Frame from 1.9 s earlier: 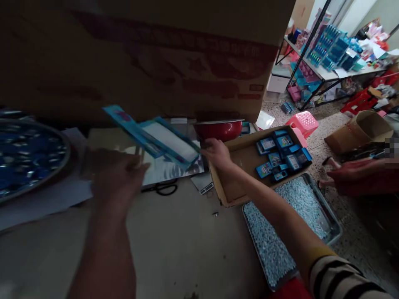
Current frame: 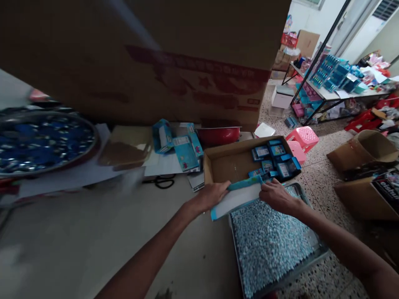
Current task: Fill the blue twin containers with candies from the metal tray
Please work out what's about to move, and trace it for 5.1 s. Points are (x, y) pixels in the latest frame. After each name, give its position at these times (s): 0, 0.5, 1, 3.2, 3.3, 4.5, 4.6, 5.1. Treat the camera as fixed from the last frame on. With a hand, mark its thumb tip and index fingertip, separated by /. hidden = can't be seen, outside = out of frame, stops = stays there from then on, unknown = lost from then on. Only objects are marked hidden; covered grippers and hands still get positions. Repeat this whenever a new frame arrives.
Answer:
light blue display carton with white panel: (237, 198) (232, 209) (224, 206) (140, 146) stops
small blue candy container: (291, 167) (291, 167) (291, 167) (272, 142) (269, 171) (273, 220) (267, 227) (234, 196)
left hand: (227, 191)/(227, 192) (211, 200)/(217, 201) (191, 195)/(204, 193) (158, 226)/(157, 212) (186, 216)/(188, 205) (295, 249)/(280, 206) (289, 249)/(279, 214) (245, 199)/(235, 197)
right hand: (261, 202)/(262, 202) (241, 193)/(241, 193) (224, 188)/(225, 188) (258, 152)/(263, 137) (254, 179)/(262, 160) (295, 251)/(284, 224) (302, 252)/(283, 244) (270, 177)/(266, 172)

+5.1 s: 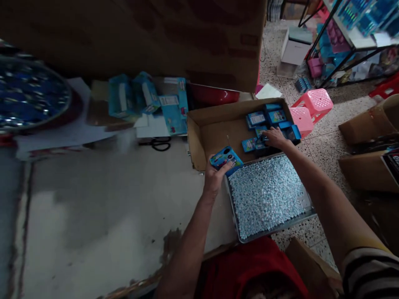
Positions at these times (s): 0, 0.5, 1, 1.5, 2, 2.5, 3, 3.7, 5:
small blue candy container: (226, 159) (233, 160) (242, 194) (256, 186) (258, 187) (262, 189) (260, 185) (255, 187) (249, 187)
small blue candy container: (267, 138) (245, 169) (246, 203) (256, 194) (257, 195) (261, 198) (260, 193) (254, 196) (249, 195)
handful of pale blue candies: hidden hidden hidden hidden (275, 191) (283, 196) (278, 195) (273, 193) hidden
left hand: (231, 161)/(221, 159) (222, 159)/(232, 156) (253, 207)/(238, 193) (258, 198)/(255, 183) (259, 198)/(258, 185) (265, 200)/(264, 184) (262, 195)/(258, 181) (252, 200)/(254, 185) (252, 200)/(249, 184)
right hand: (266, 142)/(262, 136) (249, 170)/(246, 157) (271, 205)/(274, 196) (281, 178)/(288, 174) (284, 183)/(277, 183) (294, 189)/(282, 191) (286, 196)/(280, 187) (283, 185)/(274, 187) unknown

